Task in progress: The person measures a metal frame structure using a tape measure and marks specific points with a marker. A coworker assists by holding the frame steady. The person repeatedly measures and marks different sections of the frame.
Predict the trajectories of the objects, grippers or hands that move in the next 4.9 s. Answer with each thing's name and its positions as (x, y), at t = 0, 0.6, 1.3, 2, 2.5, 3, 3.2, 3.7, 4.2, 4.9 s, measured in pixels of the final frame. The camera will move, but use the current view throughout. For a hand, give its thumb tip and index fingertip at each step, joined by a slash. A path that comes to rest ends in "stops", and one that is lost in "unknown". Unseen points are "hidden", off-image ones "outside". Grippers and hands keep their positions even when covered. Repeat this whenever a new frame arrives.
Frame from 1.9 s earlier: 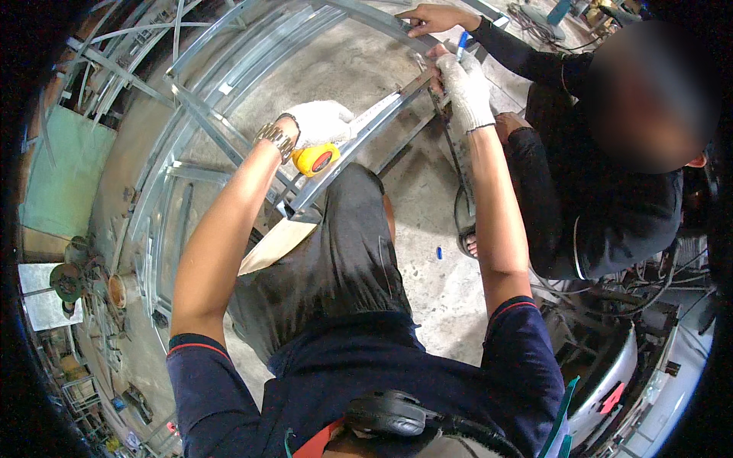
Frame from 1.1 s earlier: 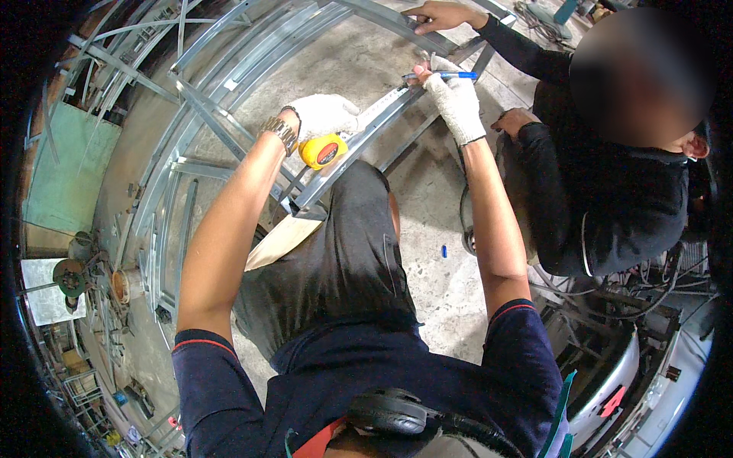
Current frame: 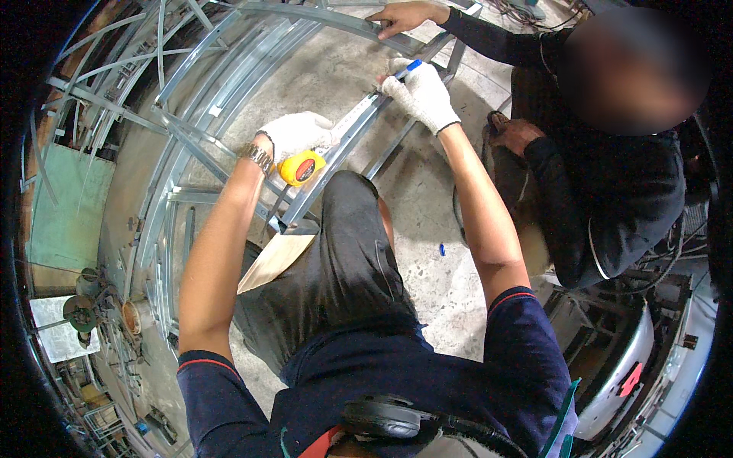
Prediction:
yellow tape measure: (301, 168) (283, 247) (186, 355) (190, 373) (210, 374) (214, 377) (216, 375) (217, 373) (216, 373) (205, 363)
blue marker pen: (404, 72) (420, 157) (463, 15) (452, 24) (473, 16) (473, 46) (466, 60) (443, 88) (438, 97) (434, 91)
left hand: (331, 140)/(333, 137) (316, 213)/(313, 211) (195, 331)/(198, 335) (202, 360)/(201, 360) (213, 356)/(214, 363) (223, 361)/(224, 365) (226, 358)/(225, 362) (231, 357)/(230, 362) (228, 355)/(227, 361) (219, 346)/(217, 349)
right hand: (382, 83)/(389, 81) (363, 140)/(363, 147) outside/(403, 4) (416, 22)/(412, 25) (448, 30)/(452, 37) (443, 47)/(444, 57) (431, 58)/(429, 61) (408, 88)/(405, 91) (403, 92)/(399, 99) (399, 91)/(395, 100)

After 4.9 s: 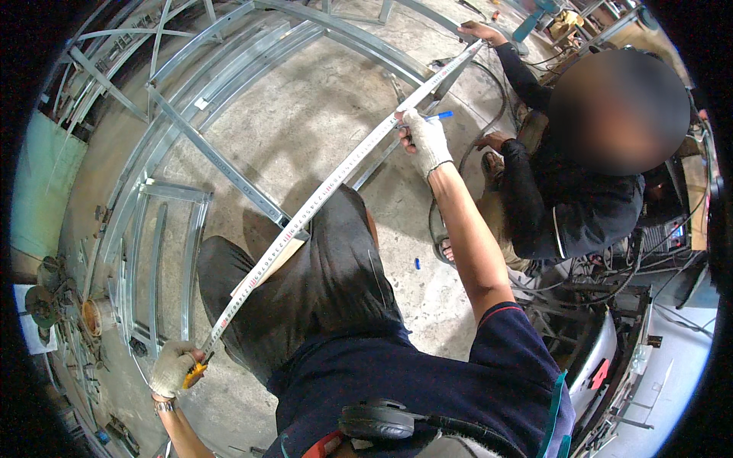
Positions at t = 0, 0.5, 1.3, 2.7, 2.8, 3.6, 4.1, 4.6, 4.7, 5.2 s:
yellow tape measure: (195, 373) (194, 370) (190, 377) (258, 361) (258, 357) (190, 320) (207, 332) (210, 315) (214, 316) (266, 303)
blue marker pen: (436, 117) (434, 109) (448, 93) (385, 334) (381, 332) (282, 158) (266, 162) stops
left hand: (200, 355)/(197, 358) (200, 350)/(197, 355) (193, 359)/(191, 359) (276, 356)/(263, 329) (276, 350)/(264, 325) (155, 310)/(178, 301) (169, 330)/(190, 318) (189, 304)/(194, 295) (200, 303)/(198, 289) (262, 288)/(247, 273)
right hand: (404, 112)/(399, 119) (398, 110)/(399, 120) (413, 93)/(416, 101) (324, 344)/(320, 329) (321, 341)/(314, 330) (246, 141)/(247, 125) (261, 162)/(270, 159) (260, 164)/(268, 161) stops

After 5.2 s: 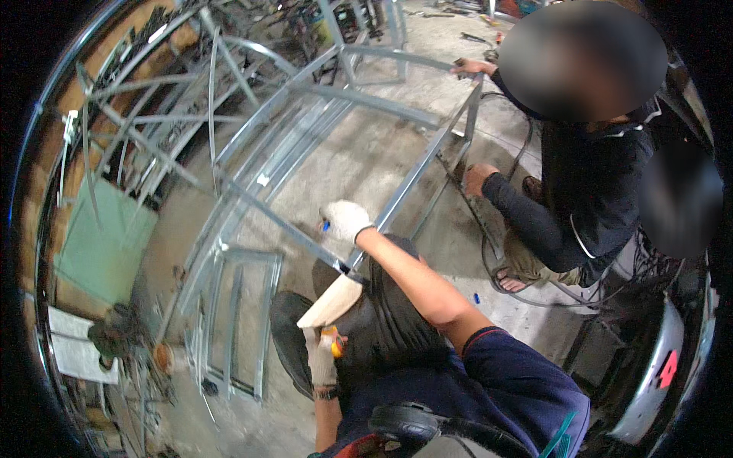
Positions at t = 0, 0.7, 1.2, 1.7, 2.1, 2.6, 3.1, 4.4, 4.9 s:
yellow tape measure: (333, 342) (341, 323) (344, 319) (347, 309) (345, 307) (348, 306) (349, 307) (347, 321) (348, 319)
blue marker pen: (326, 224) (344, 218) (353, 213) (362, 199) (363, 193) (363, 193) (366, 191) (343, 230) (345, 229)
left hand: (330, 329)/(316, 318) (347, 310)/(318, 317) (345, 308)/(333, 311) (348, 303)/(337, 310) (346, 301)/(335, 306) (355, 301)/(334, 302) (354, 302)/(334, 305) (355, 312)/(322, 312) (354, 310)/(322, 311)
right hand: (324, 227)/(330, 221) (334, 226)/(343, 217) (348, 216)/(345, 211) (355, 202)/(349, 197) (359, 198)/(351, 194) (358, 197)/(348, 193) (362, 195)/(351, 189) (344, 232)/(340, 228) (343, 232)/(342, 228)

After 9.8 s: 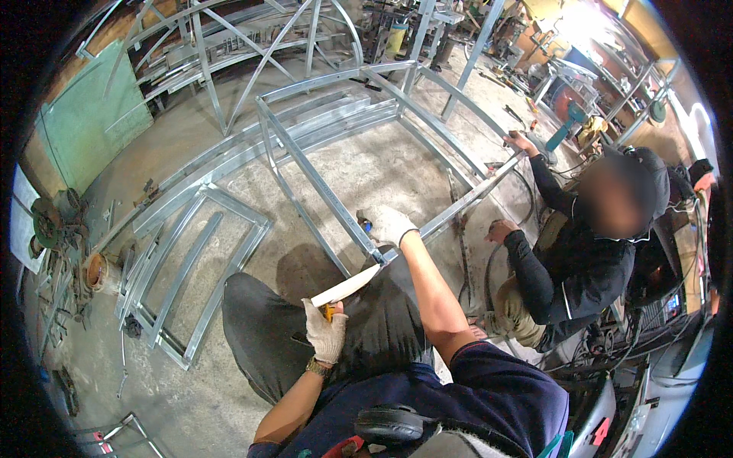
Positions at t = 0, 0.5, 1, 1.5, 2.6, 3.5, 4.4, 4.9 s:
yellow tape measure: (329, 310) (324, 312) (323, 312) (323, 320) (345, 294) (265, 316) (271, 304) (266, 307)
blue marker pen: (366, 226) (360, 222) (356, 222) (381, 270) (379, 280) (437, 191) stops
left hand: (343, 308)/(304, 295) (338, 307)/(307, 293) (335, 304)/(312, 294) (330, 319)/(299, 301) (366, 299)/(348, 246) (262, 305)/(252, 304) (271, 304)/(261, 306) (274, 307)/(265, 305)
right hand: (366, 227)/(362, 222) (358, 225)/(361, 221) (355, 225)/(357, 220) (354, 259)/(363, 243) (367, 293)/(361, 277) (426, 206)/(423, 200) (431, 209)/(424, 199) (430, 206)/(417, 190)

